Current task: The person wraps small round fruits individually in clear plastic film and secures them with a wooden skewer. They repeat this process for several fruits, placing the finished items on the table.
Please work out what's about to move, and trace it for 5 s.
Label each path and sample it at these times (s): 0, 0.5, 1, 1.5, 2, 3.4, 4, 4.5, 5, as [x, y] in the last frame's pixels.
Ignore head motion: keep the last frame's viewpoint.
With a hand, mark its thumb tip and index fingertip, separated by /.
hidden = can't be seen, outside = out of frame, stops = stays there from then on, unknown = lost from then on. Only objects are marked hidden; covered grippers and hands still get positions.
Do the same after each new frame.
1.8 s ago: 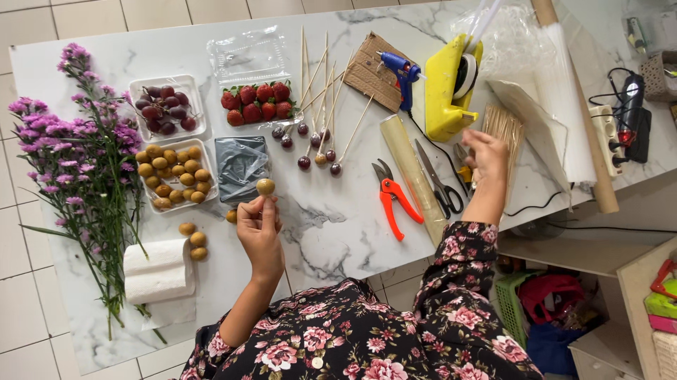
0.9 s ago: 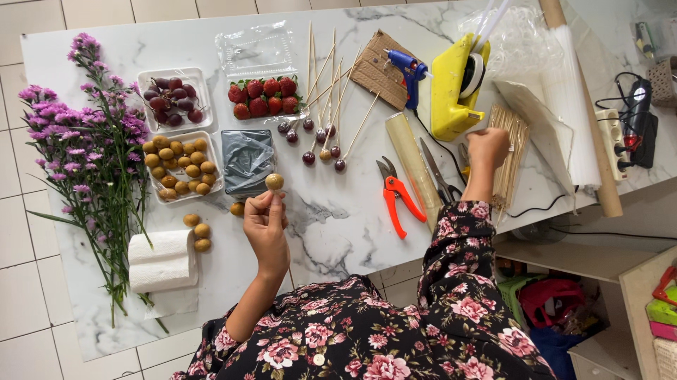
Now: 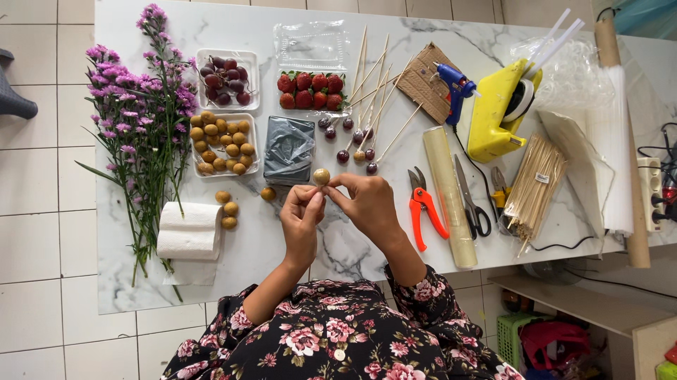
longan fruit on a wooden skewer: [322, 177] [322, 177] [330, 185] [330, 181] [338, 177] [350, 171] [355, 165] [364, 162] [362, 169]
left hand: [317, 193]/[315, 199] [317, 188]/[318, 190] [322, 195]/[319, 198] [325, 193]/[326, 205] [330, 197]/[329, 202] [331, 197]/[337, 203] [329, 195]/[333, 201] [334, 194]/[335, 202] [335, 203]/[344, 218]
right hand: [329, 190]/[328, 187] [325, 196]/[324, 187] [321, 197]/[323, 187] [324, 192]/[325, 187] [331, 190]/[335, 185] [335, 191]/[332, 186] [330, 189]/[328, 179] [339, 181]/[341, 182] [339, 194]/[336, 189]

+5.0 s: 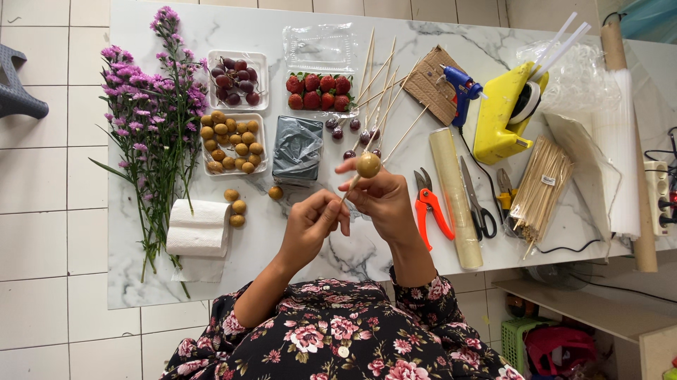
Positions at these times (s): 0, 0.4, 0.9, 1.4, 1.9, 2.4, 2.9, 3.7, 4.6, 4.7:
longan fruit on a wooden skewer: [367, 166] [371, 177] [344, 183] [359, 133] stops
roll of clear plastic film: [456, 197] [456, 197] [456, 197] [456, 197] [456, 197] [474, 195] [479, 203] [401, 196] [398, 172] [395, 170]
left hand: [340, 199]/[349, 214] [339, 198]/[341, 193] [345, 198]/[338, 170] [257, 217]/[258, 213] [267, 211]/[268, 195] [311, 209]/[314, 200] [350, 233]/[354, 227] [392, 227]/[374, 198] [378, 206]/[371, 184] [378, 204]/[367, 179]
right hand: [344, 191]/[342, 185] [343, 200]/[352, 194] [356, 168]/[355, 166] [380, 113]/[374, 116] [428, 170]/[430, 168] [451, 206]/[476, 191] [446, 200]/[453, 196] [402, 193]/[398, 196] [412, 190]/[407, 193] [408, 188]/[395, 190]

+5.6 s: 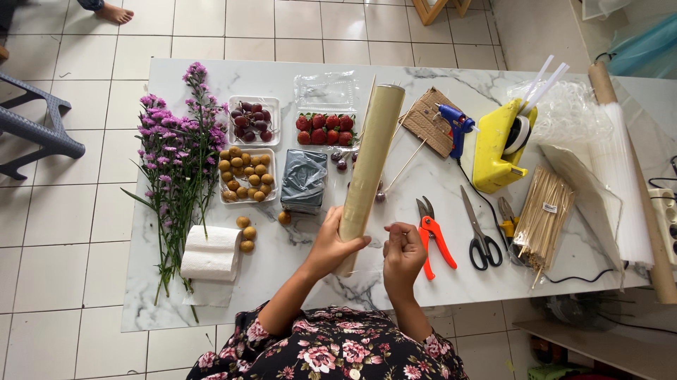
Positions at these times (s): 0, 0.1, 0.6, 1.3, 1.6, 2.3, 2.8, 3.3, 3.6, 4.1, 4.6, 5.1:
roll of clear plastic film: [366, 179] [361, 182] [348, 201] [337, 202] [338, 210] [337, 216] [339, 221] [336, 222] [339, 229] [327, 219] stops
left hand: [372, 243]/[359, 210] [364, 248]/[356, 210] [329, 244]/[339, 228] [313, 246]/[323, 223] [312, 255]/[323, 229] [310, 263]/[322, 234] [308, 267]/[323, 239] [308, 264]/[319, 238] [309, 269]/[322, 242] [305, 260]/[310, 234] stops
right hand: [397, 225]/[387, 227] [390, 222]/[369, 226] [374, 182]/[361, 183] [379, 191]/[365, 191] [368, 183]/[361, 187] [374, 188]/[366, 187] [378, 184]/[372, 186] [385, 175]/[373, 184] [379, 183]/[369, 183] [385, 172]/[376, 168] [380, 159]/[358, 156] [380, 154]/[362, 150]

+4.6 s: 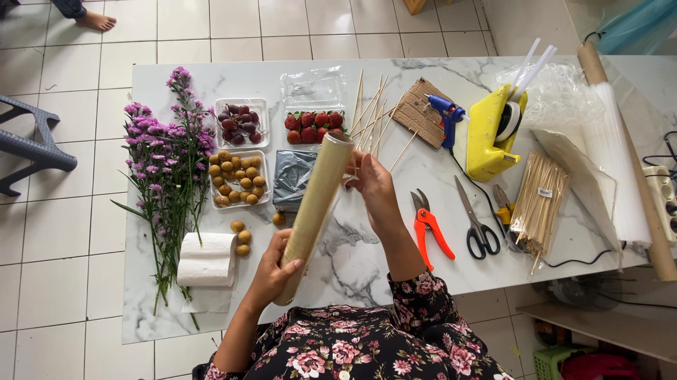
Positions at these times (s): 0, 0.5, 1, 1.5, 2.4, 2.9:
roll of clear plastic film: [313, 217] [313, 220] [310, 221] [302, 214] [319, 193] [331, 201]
left hand: [299, 260]/[298, 234] [298, 262]/[298, 236] [295, 263]/[295, 235] [288, 256]/[287, 230] [325, 233]/[313, 208] [333, 231]/[328, 210]
right hand: [367, 156]/[346, 153] [367, 151]/[349, 147] [358, 160]/[350, 164] [363, 160]/[370, 158] [362, 164]/[353, 171] [395, 164]/[381, 169]

